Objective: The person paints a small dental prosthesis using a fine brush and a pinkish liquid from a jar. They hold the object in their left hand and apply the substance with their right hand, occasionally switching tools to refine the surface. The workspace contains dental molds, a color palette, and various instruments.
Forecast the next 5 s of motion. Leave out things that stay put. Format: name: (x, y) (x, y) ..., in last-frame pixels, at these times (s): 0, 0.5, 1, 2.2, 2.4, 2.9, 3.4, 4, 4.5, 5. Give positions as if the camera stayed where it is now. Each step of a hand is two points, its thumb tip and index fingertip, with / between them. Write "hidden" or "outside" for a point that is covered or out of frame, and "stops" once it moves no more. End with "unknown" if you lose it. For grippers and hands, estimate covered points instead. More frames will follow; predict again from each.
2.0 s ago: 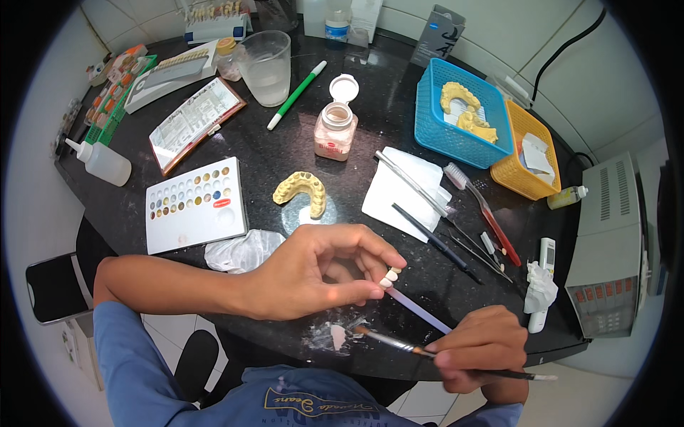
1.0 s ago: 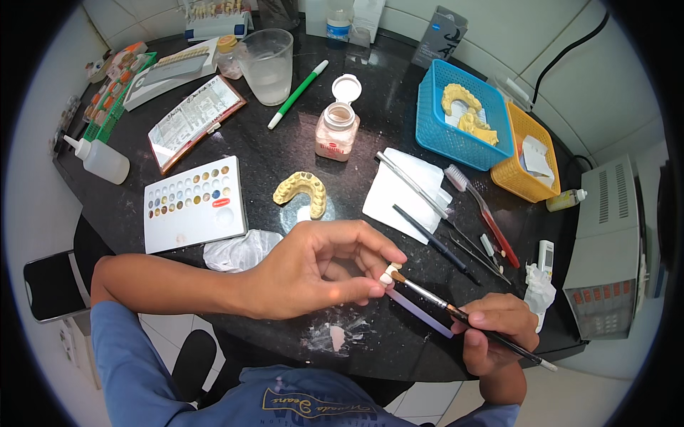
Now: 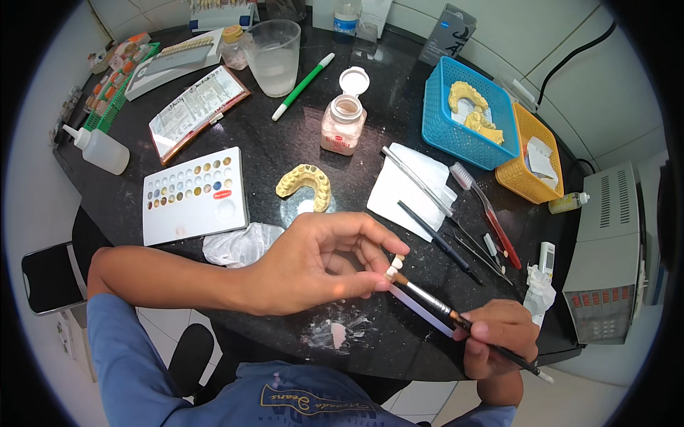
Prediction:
fine brush with black handle: (470, 326) (467, 321) (470, 321) (444, 344) (451, 349) (466, 322) (468, 320) stops
right hand: (466, 340)/(473, 324) (450, 327)/(465, 318) (453, 328)/(468, 317) (434, 349)/(438, 345) (436, 354)/(443, 345) (459, 333)/(466, 317) (454, 327)/(464, 317) (462, 332)/(474, 314) (457, 331)/(467, 316) (461, 326)/(470, 314)

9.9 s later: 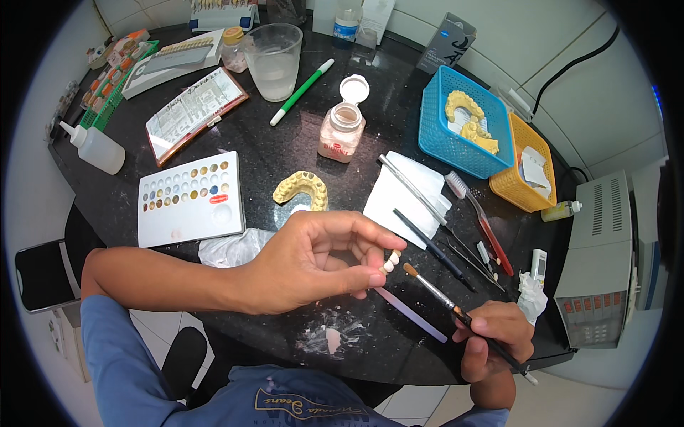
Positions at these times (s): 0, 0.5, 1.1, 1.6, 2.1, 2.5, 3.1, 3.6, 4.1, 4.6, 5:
fine brush with black handle: (470, 323) (454, 323) (455, 324) (460, 324) (464, 324) (454, 323) (459, 325) (455, 323) (463, 325) (431, 347) (458, 328)
right hand: (464, 334)/(472, 319) (447, 336)/(456, 322) (448, 336)/(460, 324) (451, 335)/(462, 323) (453, 335)/(463, 321) (445, 335)/(456, 321) (449, 335)/(459, 322) (449, 336)/(458, 321) (454, 334)/(463, 320) (419, 357)/(420, 346) (447, 336)/(459, 326)

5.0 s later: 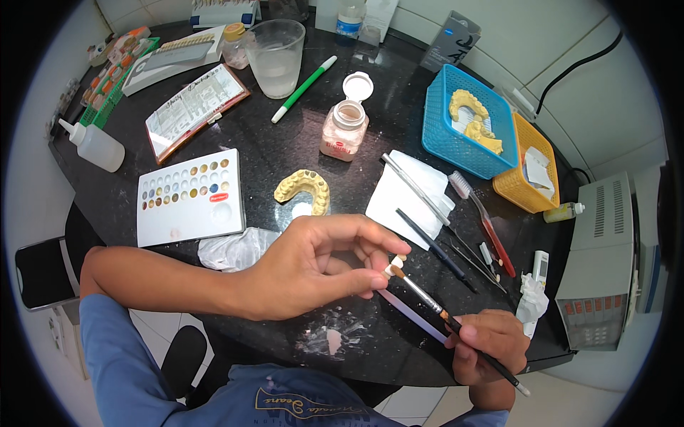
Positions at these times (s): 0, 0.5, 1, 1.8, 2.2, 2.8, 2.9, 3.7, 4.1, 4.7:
right hand: (449, 337)/(461, 328) (456, 341)/(465, 323) (466, 340)/(472, 321) (453, 337)/(462, 324) (460, 343)/(468, 327) (448, 336)/(459, 327) (451, 336)/(460, 327) (467, 339)/(474, 320) (460, 338)/(467, 319) (457, 334)/(466, 320)

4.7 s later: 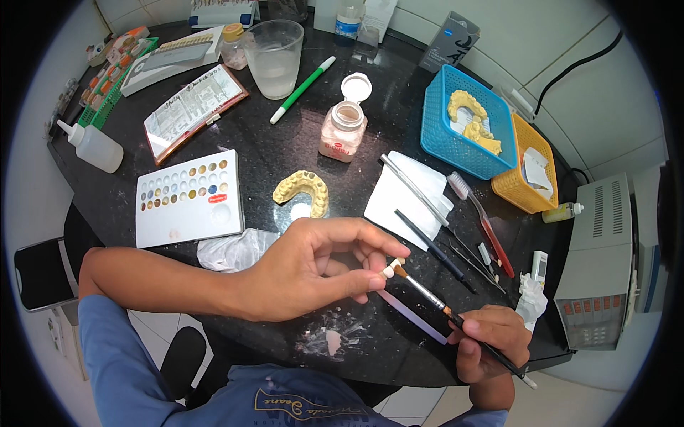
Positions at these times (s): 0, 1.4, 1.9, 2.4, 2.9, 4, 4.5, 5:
small white dental bridge: (392, 268) (390, 273) (392, 270) (392, 270) (394, 271) (397, 295) stops
fine brush with black handle: (465, 325) (467, 323) (468, 325) (472, 323) (463, 326) (505, 320) (503, 323) (499, 325)
left hand: (379, 284)/(402, 254) (375, 289)/(401, 258) (377, 287)/(400, 257) (379, 286)/(402, 256) (381, 287)/(403, 257) (380, 310)/(406, 287) (379, 315)/(405, 293) (374, 313)/(404, 287)
right hand: (456, 335)/(465, 321) (466, 336)/(471, 316) (469, 335)/(473, 316) (470, 341)/(477, 320) (455, 338)/(465, 322) (516, 338)/(516, 313) (514, 345)/(514, 317) (515, 350)/(515, 325)

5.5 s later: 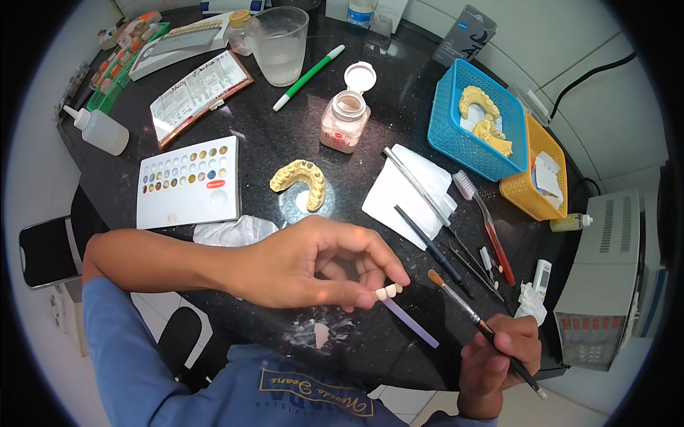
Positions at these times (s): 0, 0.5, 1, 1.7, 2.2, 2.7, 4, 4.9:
small white dental bridge: (388, 291) (388, 287) (388, 288) (388, 278) stops
fine brush with black handle: (488, 332) (474, 344) (468, 343) (469, 340) (475, 337) (475, 337) (481, 333) (466, 333)
left hand: (368, 304)/(398, 280) (371, 303)/(399, 276) (367, 304)/(394, 277) (370, 297)/(396, 267) (367, 299)/(393, 268) (367, 299)/(393, 268) (370, 296)/(395, 263) (372, 295)/(397, 262)
right hand: (498, 369)/(500, 333) (469, 354)/(487, 337) (459, 347)/(472, 336) (462, 345)/(472, 333) (468, 343)/(478, 330) (469, 342)/(478, 330) (476, 341)/(485, 326) (461, 341)/(470, 329)

